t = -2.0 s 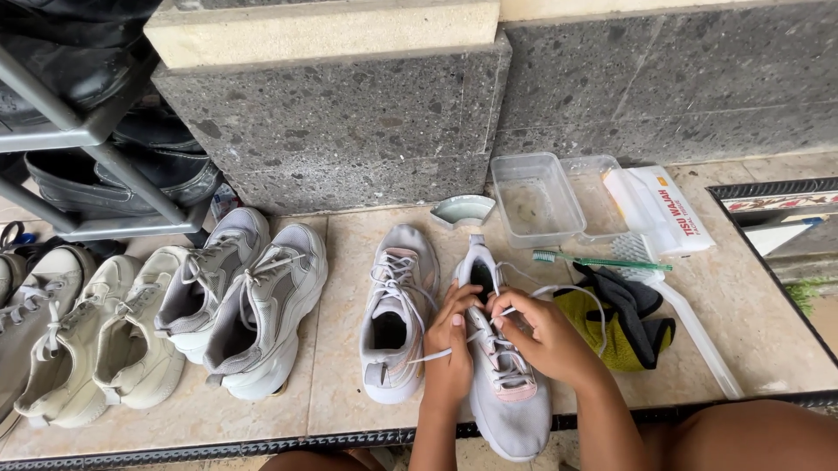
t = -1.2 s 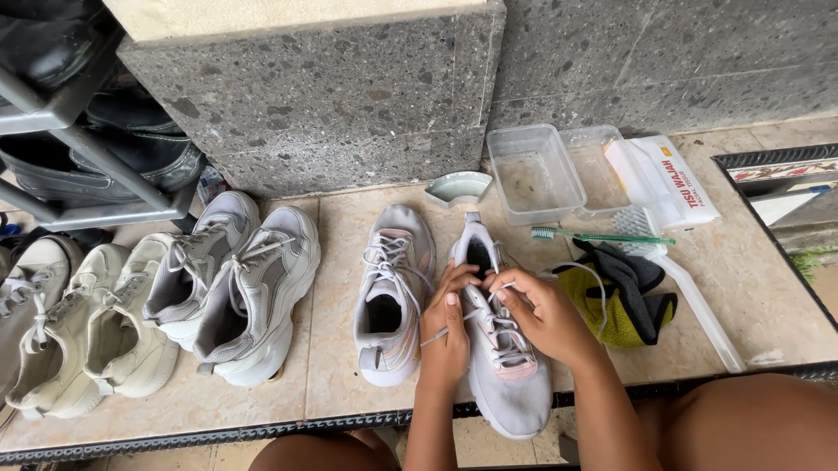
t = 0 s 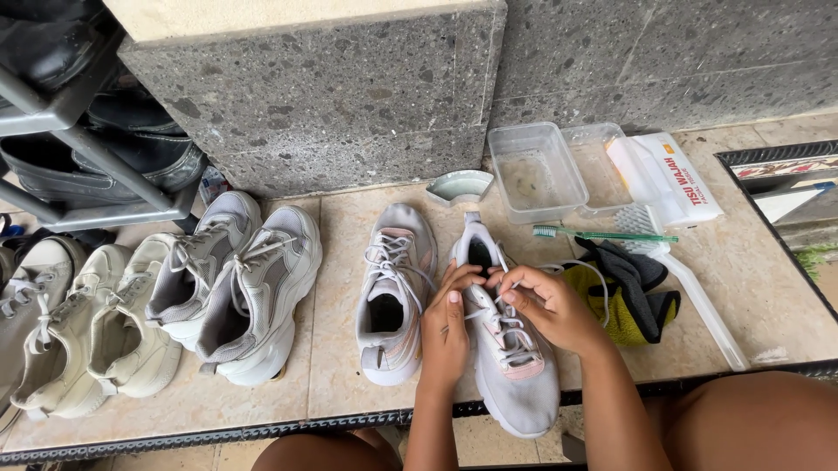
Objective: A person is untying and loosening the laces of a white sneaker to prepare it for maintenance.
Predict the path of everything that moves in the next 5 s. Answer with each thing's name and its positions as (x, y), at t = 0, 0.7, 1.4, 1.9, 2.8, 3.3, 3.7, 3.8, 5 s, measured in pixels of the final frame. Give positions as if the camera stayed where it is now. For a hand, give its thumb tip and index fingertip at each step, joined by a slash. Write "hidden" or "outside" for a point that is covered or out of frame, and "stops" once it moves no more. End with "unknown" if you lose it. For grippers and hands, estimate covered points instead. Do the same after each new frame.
left hand: (452, 292)/(486, 283) (448, 292)/(483, 283) (446, 284)/(481, 289) (483, 293)/(489, 285) (460, 311)/(492, 280) (464, 318)/(489, 279) (455, 309)/(487, 278) (454, 311)/(486, 278) (485, 318)/(486, 280)

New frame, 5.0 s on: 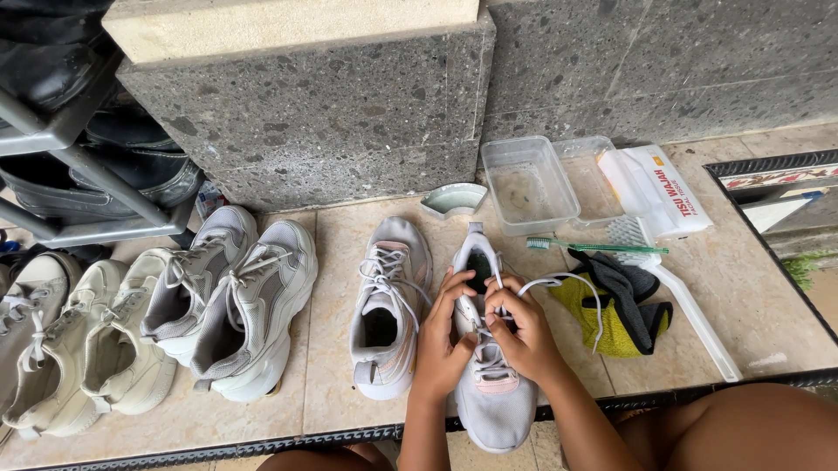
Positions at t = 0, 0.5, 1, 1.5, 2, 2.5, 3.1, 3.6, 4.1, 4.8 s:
left hand: (477, 333)/(477, 295) (466, 318)/(478, 294) (482, 318)/(478, 297) (466, 337)/(478, 295) (479, 315)/(478, 299) (456, 327)/(476, 298) (438, 326)/(469, 308) (466, 319)/(471, 306) stops
right hand: (487, 314)/(489, 323) (488, 313)/(490, 323) (487, 313)/(490, 322) (489, 314)/(490, 322) (487, 314)/(489, 321) (488, 314)/(490, 321) (489, 309)/(494, 314) (495, 305)/(496, 312) (498, 302)/(493, 303) (504, 299)/(503, 300)

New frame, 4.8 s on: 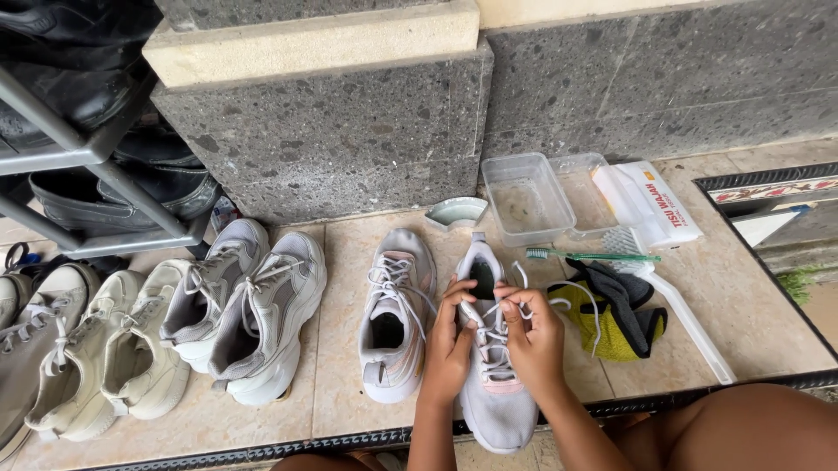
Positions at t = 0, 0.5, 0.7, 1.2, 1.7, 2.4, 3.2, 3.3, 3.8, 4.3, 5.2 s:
left hand: (473, 319)/(476, 302) (474, 323)/(476, 305) (473, 320)/(480, 302) (471, 326)/(477, 304) (471, 323)/(476, 305) (457, 309)/(478, 300) (496, 323)/(496, 316) (497, 316)/(499, 316) (488, 313)/(489, 315) stops
right hand: (505, 303)/(504, 304) (513, 305)/(503, 291) (517, 304)/(503, 294) (511, 306)/(501, 295) (507, 305)/(498, 296) (515, 292)/(515, 297) (533, 295)/(583, 245) (512, 307)/(532, 253) (503, 325)/(501, 305) (567, 287)/(613, 244) (493, 315)/(506, 311)

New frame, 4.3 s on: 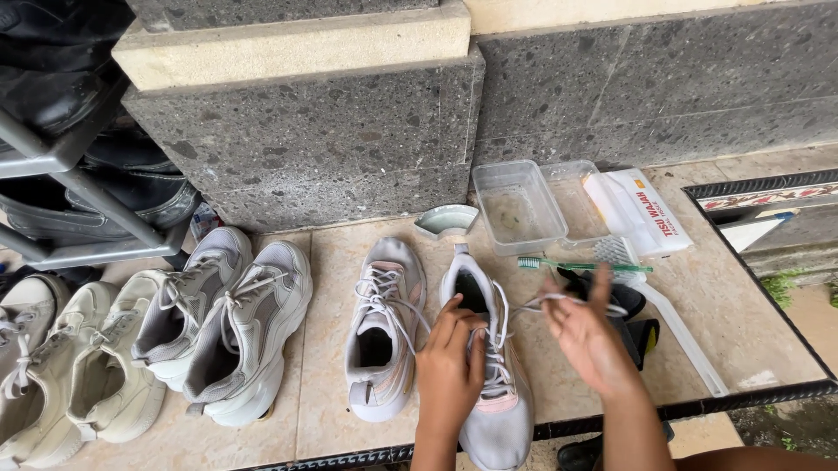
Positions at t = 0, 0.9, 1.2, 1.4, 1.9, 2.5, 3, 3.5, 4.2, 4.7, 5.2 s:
left hand: (477, 330)/(484, 330) (480, 330)/(487, 331) (452, 323)/(460, 322) (479, 339)/(489, 315) (492, 331)/(490, 324) (485, 342)/(505, 300) (498, 333)/(498, 332) (482, 328)/(489, 326) (472, 325)/(480, 322) (491, 329)/(493, 322) (489, 329)/(491, 324)
right hand: (562, 302)/(608, 257) (486, 331)/(499, 326) (494, 326)/(499, 321) (491, 329)/(496, 319) (509, 322)/(499, 309) (505, 320)/(491, 310) (504, 320)/(496, 309) (504, 319)/(495, 305) (503, 319)/(496, 312) (503, 321)/(496, 309) (502, 319)/(495, 303)

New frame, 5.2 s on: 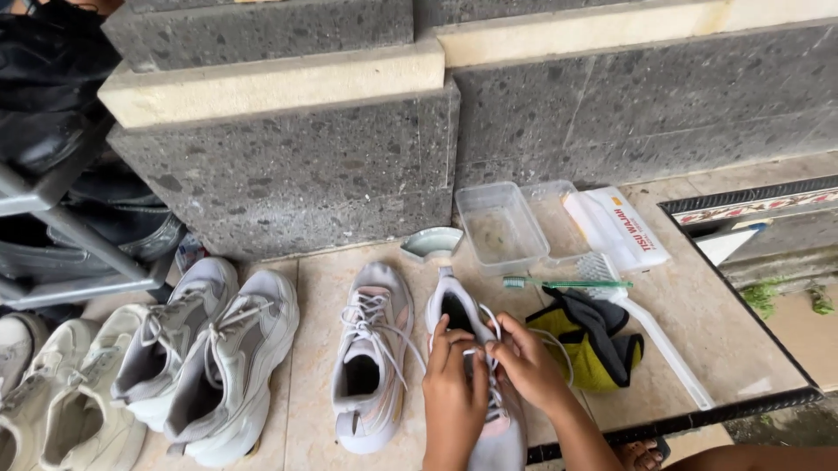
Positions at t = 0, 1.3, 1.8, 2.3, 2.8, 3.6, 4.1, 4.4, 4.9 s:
left hand: (475, 353)/(478, 348) (427, 363)/(430, 357) (483, 361)/(489, 353) (487, 356)/(486, 356) (477, 354)/(481, 358) (470, 359)/(475, 358) (475, 364)/(479, 366) (474, 357)/(483, 354) (464, 363)/(471, 359)

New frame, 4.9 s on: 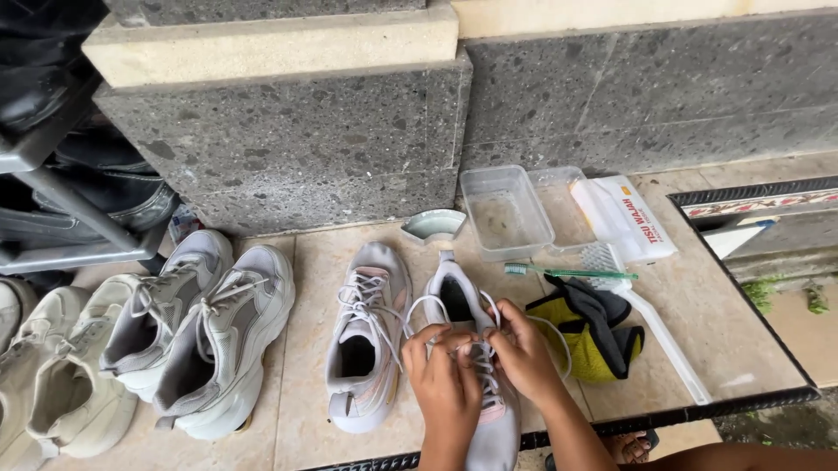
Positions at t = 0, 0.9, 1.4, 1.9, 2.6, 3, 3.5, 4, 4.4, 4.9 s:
left hand: (461, 346)/(468, 342) (448, 363)/(452, 358) (441, 358)/(448, 351) (485, 346)/(480, 331) (464, 338)/(466, 344) (438, 331)/(444, 325) (436, 346)/(432, 377) (447, 343)/(446, 384) (442, 341)/(440, 384) (457, 340)/(442, 333)
right hand: (487, 327)/(477, 317) (487, 329)/(487, 332) (483, 326)/(484, 311) (481, 331)/(486, 303) (480, 332)/(478, 307) (481, 331)/(479, 308) (482, 331)/(482, 307) (482, 332)/(478, 311) (485, 334)/(505, 289) (463, 357)/(461, 343)

